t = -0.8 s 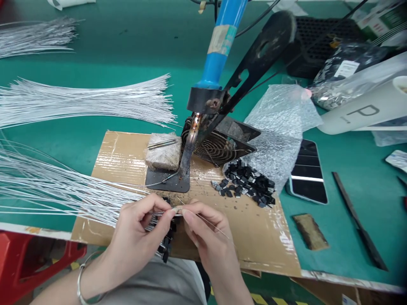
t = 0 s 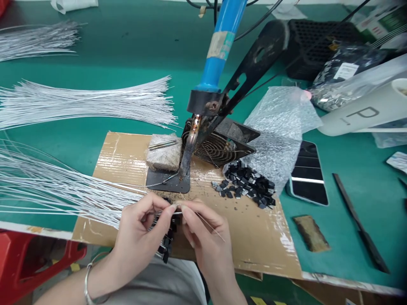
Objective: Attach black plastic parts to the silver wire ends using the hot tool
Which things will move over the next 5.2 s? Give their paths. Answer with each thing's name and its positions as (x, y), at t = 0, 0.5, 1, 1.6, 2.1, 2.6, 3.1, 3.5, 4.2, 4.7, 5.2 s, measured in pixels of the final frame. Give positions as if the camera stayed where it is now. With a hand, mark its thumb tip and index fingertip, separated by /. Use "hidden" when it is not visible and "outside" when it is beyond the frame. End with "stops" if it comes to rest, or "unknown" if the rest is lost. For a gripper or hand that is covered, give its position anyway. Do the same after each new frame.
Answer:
small black plastic part: hidden hidden hidden hidden hidden hidden hidden (228, 193) (186, 215) (187, 214) (186, 209)
thin solder wire: (207, 224) (212, 228) (210, 226) (210, 221) (206, 224) (239, 229) (265, 233) (262, 228) (217, 228) (217, 226) (218, 225)
left hand: (170, 206)/(171, 220) (172, 209)/(173, 219) (171, 208)/(172, 218) (170, 211)/(173, 223) (169, 209)/(172, 221) (169, 207)/(170, 217) (168, 208)/(170, 210) (166, 206)/(171, 208) (169, 206)/(173, 211) (168, 205)/(169, 212) (171, 208)/(174, 216)
right hand: (185, 207)/(177, 205) (181, 210)/(177, 216) (181, 210)/(178, 215) (183, 212)/(181, 220) (185, 211)/(180, 216) (223, 206)/(189, 207) (234, 196)/(231, 192) (231, 195)/(230, 197) (186, 210)/(184, 214) (189, 207)/(186, 211) (188, 205)/(186, 207)

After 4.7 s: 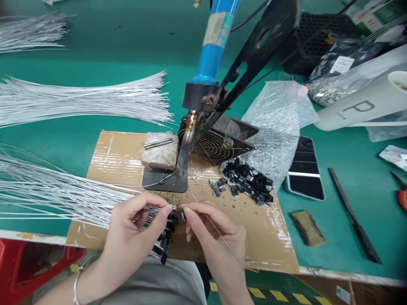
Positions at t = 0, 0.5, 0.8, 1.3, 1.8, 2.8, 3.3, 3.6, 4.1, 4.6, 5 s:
pair of silver wires: (155, 209) (157, 212) (157, 214) (156, 215) (155, 206) (152, 189) (154, 190) (155, 190) (155, 188) (155, 184) (156, 183)
small black plastic part: (184, 215) (184, 210) (180, 212) (178, 213) (179, 205) (175, 187) (176, 187) (178, 188) (179, 186) stops
thin solder wire: (215, 227) (217, 226) (214, 230) (212, 230) (211, 227) hidden hidden (198, 217) (205, 217) (210, 214) (210, 214)
left hand: (165, 206)/(166, 213) (168, 210)/(171, 217) (171, 212)/(174, 221) (171, 211)/(174, 220) (169, 203)/(171, 211) (166, 185)/(167, 192) (166, 185)/(168, 192) (168, 186)/(170, 192) (167, 184)/(169, 191) (169, 181)/(171, 187) (169, 180)/(172, 186)
right hand: (186, 208)/(183, 211) (185, 205)/(183, 208) (181, 207)/(178, 211) (180, 209)/(177, 213) (210, 209)/(198, 202) unknown

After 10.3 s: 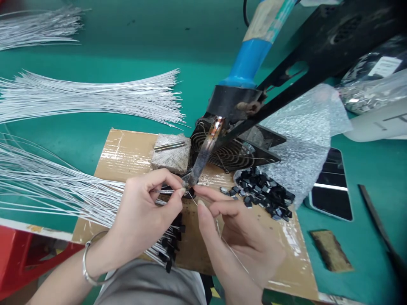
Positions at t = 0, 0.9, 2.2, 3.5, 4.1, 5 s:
right hand: (200, 204)/(203, 219) (200, 203)/(202, 219) (198, 202)/(200, 215) (197, 202)/(198, 211) stops

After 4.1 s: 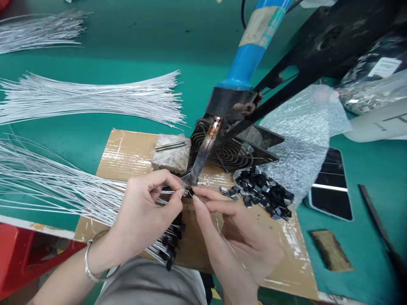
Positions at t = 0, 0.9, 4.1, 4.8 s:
thin solder wire: (223, 236) (224, 237) hidden (253, 289)
pair of silver wires: hidden hidden (169, 238) (176, 231)
left hand: (179, 191)/(182, 199) (179, 189)/(181, 197) (105, 199)/(115, 198) (120, 204)/(132, 201)

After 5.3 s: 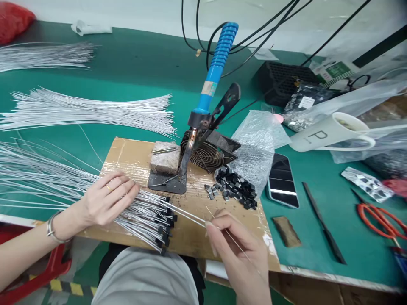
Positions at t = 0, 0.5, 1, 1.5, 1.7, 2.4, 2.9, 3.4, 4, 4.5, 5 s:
thin solder wire: (231, 237) (232, 231) (222, 230) (198, 225) (201, 221) (205, 214) (204, 214) (203, 211) (204, 213) (201, 212) (201, 213)
pair of silver wires: (169, 206) (166, 203) (150, 196) (165, 212) (167, 208) (161, 201) (161, 205) (162, 208) stops
left hand: (132, 193)/(138, 190) (130, 194)/(139, 191) (96, 155)/(78, 171) (161, 212)/(172, 204) (173, 206)/(176, 213) (172, 197)/(171, 206) (172, 200)/(171, 208) (174, 204)/(170, 214) (173, 202)/(170, 212) (172, 203)/(169, 213) (172, 203)/(170, 217)
right hand: (208, 221)/(209, 242) (213, 216)/(214, 239) (203, 221)/(204, 235) (179, 211)/(179, 224) (183, 208)/(181, 220) (190, 201)/(180, 204) (182, 202)/(177, 201) (185, 201)/(180, 210) (186, 203)/(178, 206) (185, 202)/(181, 210) (185, 201)/(181, 212)

